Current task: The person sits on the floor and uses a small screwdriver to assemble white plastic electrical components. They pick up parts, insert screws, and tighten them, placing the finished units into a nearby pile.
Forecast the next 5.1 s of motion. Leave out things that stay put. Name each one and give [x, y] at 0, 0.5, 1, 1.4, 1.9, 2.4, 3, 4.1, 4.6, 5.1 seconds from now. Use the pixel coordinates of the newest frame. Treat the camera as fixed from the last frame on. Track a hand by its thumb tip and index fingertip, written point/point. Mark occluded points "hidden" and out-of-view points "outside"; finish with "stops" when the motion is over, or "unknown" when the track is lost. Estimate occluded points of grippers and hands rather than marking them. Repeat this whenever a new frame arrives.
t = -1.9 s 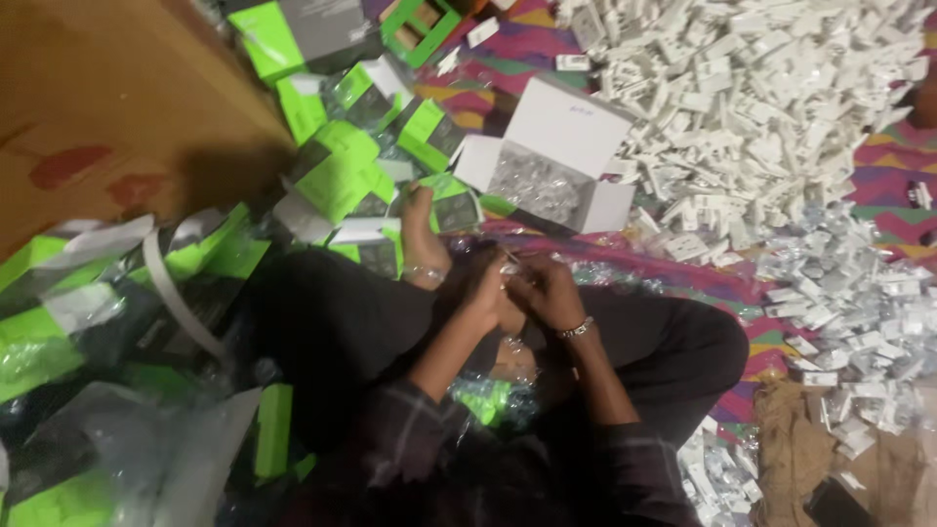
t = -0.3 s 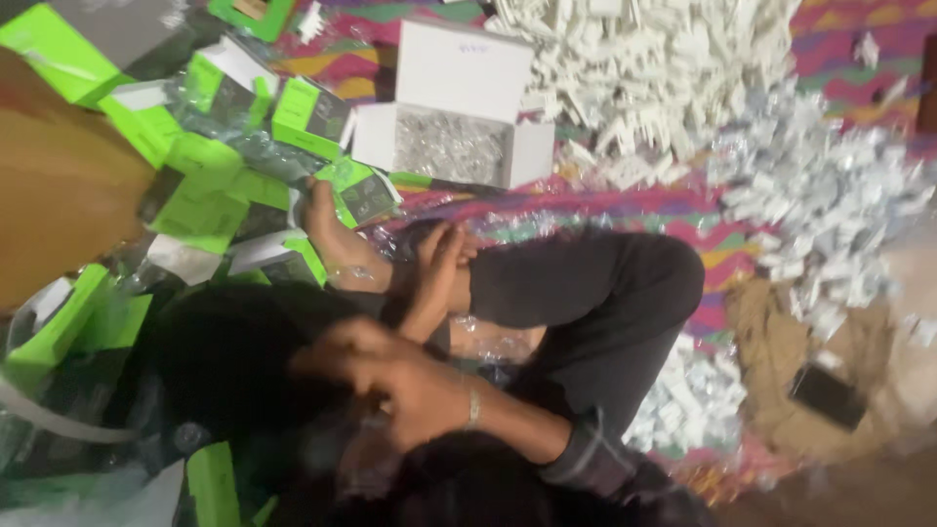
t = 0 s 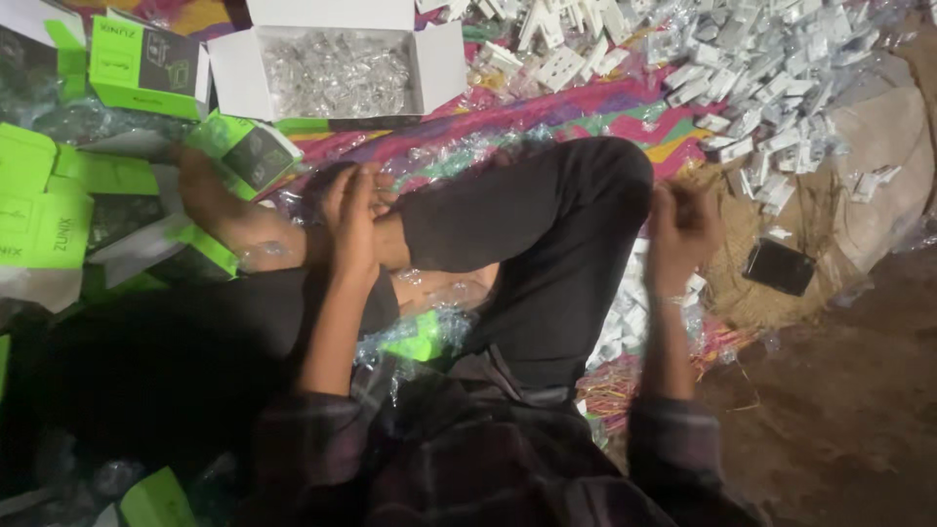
small screwdriver: hidden hidden [419, 200] [420, 202] [416, 187] [422, 183] [395, 174] [400, 155] [402, 135] [378, 132]
white plastic switch: hidden [675, 204] [410, 187] [405, 201] [393, 189] [401, 202] [386, 173] [376, 175] [372, 163] [370, 171]
left hand: [363, 176]/[375, 170] [421, 198]/[421, 183] [393, 162]/[411, 153] [381, 158]/[405, 157] [360, 152]/[381, 144] [390, 166]/[403, 149] [388, 175]/[377, 153] [377, 168]/[361, 157] [373, 165]/[360, 151] [358, 159]/[366, 138]
right hand: [643, 195]/[645, 191] [650, 219]/[653, 223] [440, 219]/[419, 194] [435, 222]/[422, 207] [426, 212]/[430, 196] [414, 212]/[426, 199] [404, 188]/[418, 187] [387, 168]/[390, 161] [392, 153]/[397, 157] [380, 143]/[380, 138]

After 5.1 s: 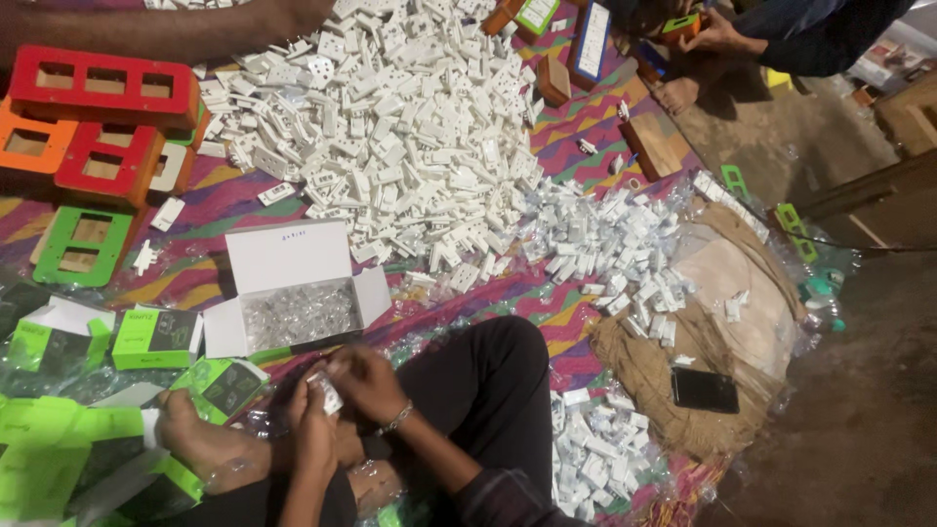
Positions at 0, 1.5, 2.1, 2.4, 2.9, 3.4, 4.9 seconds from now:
small screwdriver: [331, 359] [331, 379] [317, 377] [326, 382] hidden hidden hidden
white plastic switch: [326, 392] [312, 406] [292, 399] [306, 407] [309, 397] [344, 374] [351, 370]
left hand: [317, 384]/[323, 365] [314, 395]/[318, 403] [309, 384]/[314, 381] [309, 385]/[319, 391] [329, 383]/[328, 376] [341, 372]/[339, 365] [332, 373]/[331, 385]
right hand: [332, 368]/[333, 363] [327, 396]/[334, 406] [325, 386]/[321, 375] [320, 389]/[321, 380] [406, 335]/[414, 345] [346, 366]/[347, 359] [352, 373]/[353, 352]

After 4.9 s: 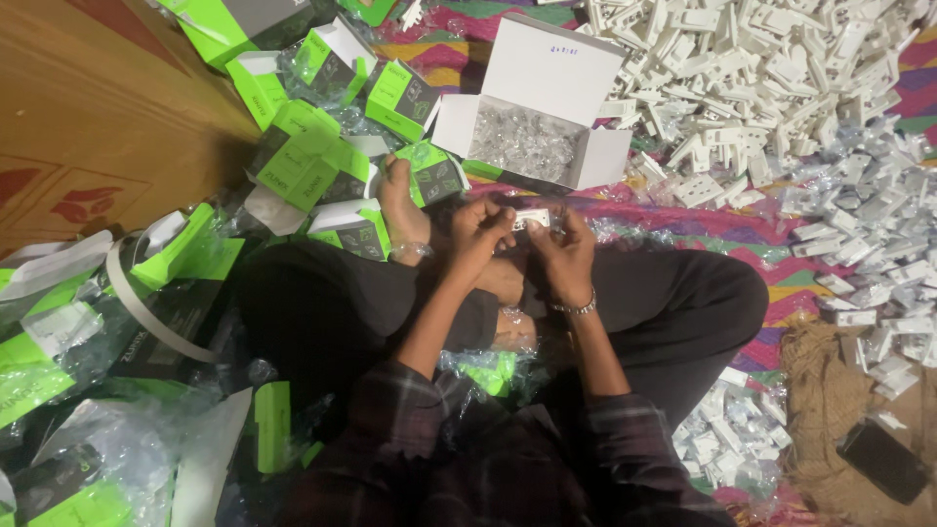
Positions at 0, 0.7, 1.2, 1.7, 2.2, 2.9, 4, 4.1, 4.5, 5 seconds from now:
small screwdriver: hidden hidden hidden hidden hidden [521, 229] [522, 248] [520, 250] [532, 236] [528, 237]
white plastic switch: hidden hidden hidden hidden [615, 255] [477, 215] [506, 234] [502, 235] [495, 225] [516, 236]
left hand: [513, 212]/[506, 223] [500, 220]/[490, 219] [481, 211]/[477, 198] [489, 213]/[488, 208] [516, 239]/[524, 230] [466, 206]/[474, 201] [498, 216]/[511, 224] [496, 217]/[510, 224] [487, 214]/[501, 218] [513, 230]/[518, 228]
right hand: [533, 223]/[542, 204] [743, 204]/[747, 206] [706, 369]/[736, 358] [696, 391]/[718, 366] [622, 274]/[630, 254] [522, 234]/[521, 222] [527, 255]/[521, 241] [525, 259]/[518, 242] [524, 249]/[526, 239] [527, 249]/[532, 245]

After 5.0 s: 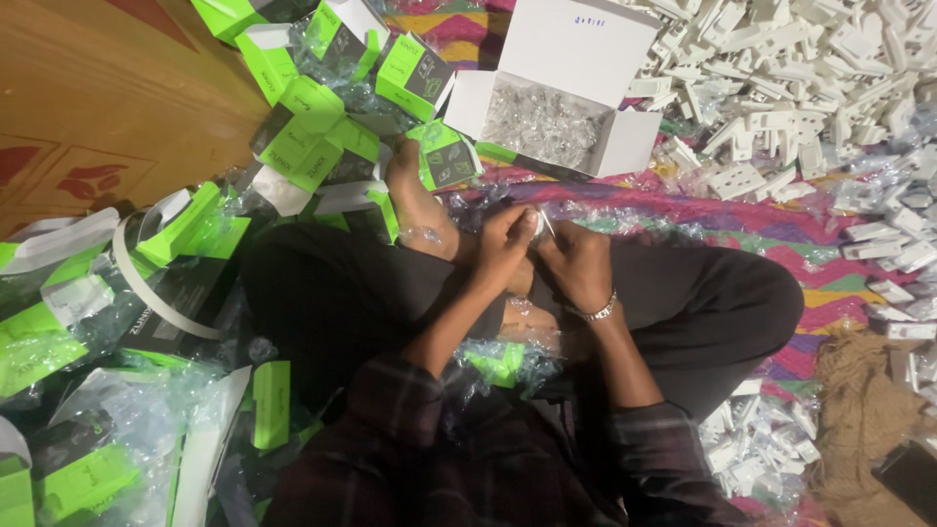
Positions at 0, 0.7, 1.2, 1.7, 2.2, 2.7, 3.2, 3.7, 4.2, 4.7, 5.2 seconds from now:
small screwdriver: [548, 224] [546, 214] [545, 207] [540, 210] [561, 201] [531, 203] [529, 210] [538, 204] [532, 205] [532, 201] [539, 197]
white plastic switch: [536, 222] [522, 217] [512, 214] [511, 215] [525, 213] [504, 220] [497, 217] [503, 234] [500, 231] [510, 221] [509, 232]
left hand: [533, 216]/[538, 213] [541, 225]/[537, 212] [507, 214]/[510, 192] [512, 207]/[512, 199] [529, 216]/[528, 198] [505, 208]/[504, 197] [492, 196]/[498, 189] [508, 203]/[518, 194] [509, 200]/[518, 204] [517, 200]/[527, 210] [523, 209]/[534, 207]
right hand: [546, 237]/[551, 233] [561, 220]/[559, 215] [526, 219]/[538, 215] [540, 216]/[545, 202] [557, 198]/[554, 213] [523, 216]/[529, 194] [522, 227]/[523, 209] [526, 219]/[530, 207] [521, 227]/[522, 214] [524, 224]/[533, 218] [530, 218]/[531, 221]

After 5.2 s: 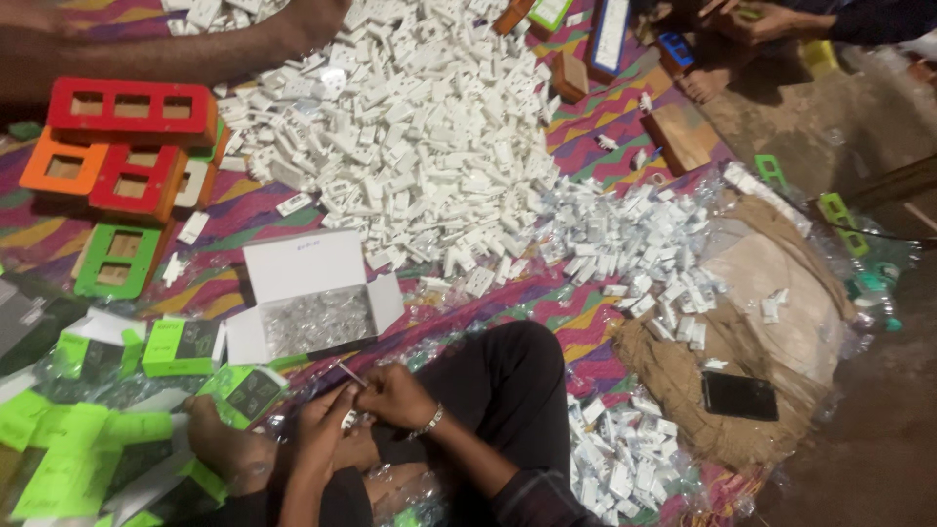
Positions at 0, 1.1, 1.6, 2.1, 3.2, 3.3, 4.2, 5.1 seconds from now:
small screwdriver: [354, 376] [374, 374] [358, 372] [386, 320] hidden hidden hidden hidden
left hand: [350, 392]/[361, 384] [355, 387]/[365, 391] [351, 398]/[359, 395] [355, 398]/[364, 406] [308, 408]/[311, 404] [311, 411]/[310, 413] [321, 413]/[316, 408] [365, 404]/[373, 390]
right hand: [355, 397]/[359, 398] [367, 391]/[369, 382] [359, 378]/[368, 386] [375, 336]/[372, 347] [440, 304]/[439, 291] [490, 281]/[494, 268] [581, 422]/[589, 399] [376, 375]/[377, 369]

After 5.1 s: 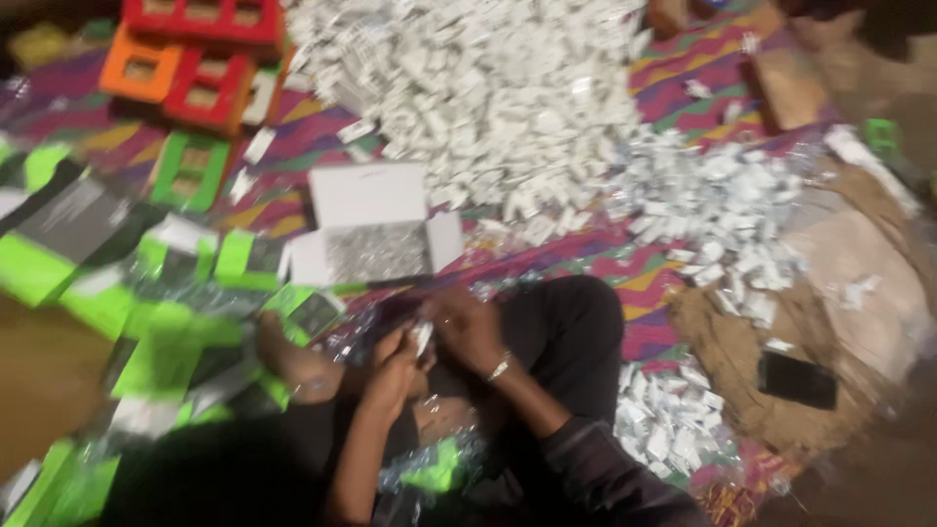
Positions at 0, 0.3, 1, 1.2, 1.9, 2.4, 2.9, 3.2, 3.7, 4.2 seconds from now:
small screwdriver: hidden hidden [418, 327] [418, 326] [422, 318] [430, 331] [432, 307] [430, 309] [428, 314] [433, 305]
white plastic switch: [422, 338] [406, 319] [402, 324] [404, 321] [398, 319] [412, 324] [407, 318] [416, 322] [404, 321] [410, 316]
left hand: [411, 336]/[419, 324] [405, 325]/[405, 306] [412, 326]/[407, 308] [412, 324]/[407, 308] [401, 321]/[400, 306] [420, 330]/[417, 317] [401, 317]/[409, 308] [408, 320]/[413, 311] [398, 317]/[397, 298] [412, 321]/[404, 300]
right hand: [429, 310]/[430, 304] [439, 320]/[432, 293] [429, 340]/[407, 320] [431, 339]/[407, 318] [420, 332]/[424, 320] [426, 335]/[427, 328] [428, 315]/[428, 312] [445, 294]/[440, 292] [416, 324]/[422, 323] [423, 307]/[423, 300]

